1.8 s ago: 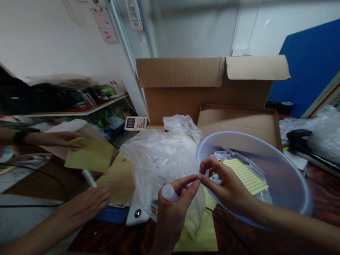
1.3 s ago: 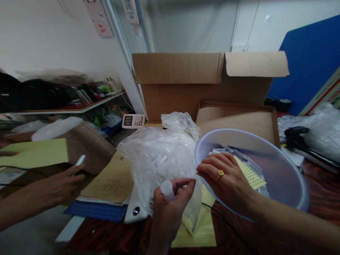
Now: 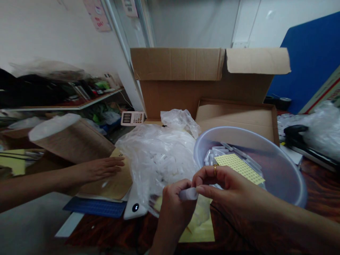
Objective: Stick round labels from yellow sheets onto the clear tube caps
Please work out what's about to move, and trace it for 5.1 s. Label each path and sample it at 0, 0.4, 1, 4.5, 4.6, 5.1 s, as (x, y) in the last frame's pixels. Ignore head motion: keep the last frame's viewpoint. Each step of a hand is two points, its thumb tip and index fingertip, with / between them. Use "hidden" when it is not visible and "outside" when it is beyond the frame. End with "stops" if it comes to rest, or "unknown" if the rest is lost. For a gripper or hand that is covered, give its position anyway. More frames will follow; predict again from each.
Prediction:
clear plastic tube with white cap: (188, 194) (188, 195) (195, 213) hidden hidden hidden
yellow sheet of round labels: (240, 169) (240, 169) (240, 169) (232, 162) (235, 164) (262, 179)
left hand: (197, 187)/(195, 200) (196, 190)/(197, 197) (197, 199)/(201, 211) (206, 186)/(196, 171) (214, 171)/(203, 154) (249, 183)/(253, 165)
right hand: (196, 192)/(196, 193) (193, 193)/(195, 192) (185, 215)/(183, 225) (235, 150)/(229, 139) (241, 148)/(233, 134) (269, 181)/(270, 166)

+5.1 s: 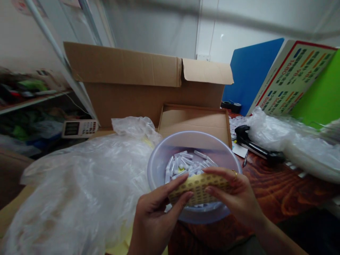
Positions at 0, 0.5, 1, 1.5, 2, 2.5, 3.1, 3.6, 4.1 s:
yellow sheet of round labels: (198, 189) (200, 190) (199, 204) (200, 206) (198, 199) (197, 200) (202, 201) (206, 205) (211, 201)
left hand: (188, 196)/(188, 177) (185, 198)/(190, 193) (190, 204)/(190, 201) unknown
right hand: (205, 190)/(203, 174) (208, 194)/(209, 183) (211, 200)/(213, 188) (211, 200)/(218, 190) (208, 193)/(219, 187) (208, 197)/(209, 186) (211, 203)/(218, 198) (210, 207)/(212, 202) (218, 193)/(221, 195)

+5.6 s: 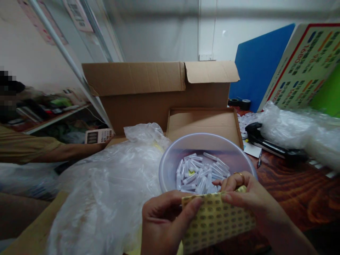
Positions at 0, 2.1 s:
yellow sheet of round labels: (217, 219) (238, 210)
left hand: (202, 201)/(200, 209) (228, 192)/(225, 195)
right hand: (221, 200)/(228, 198) (250, 179)/(247, 181)

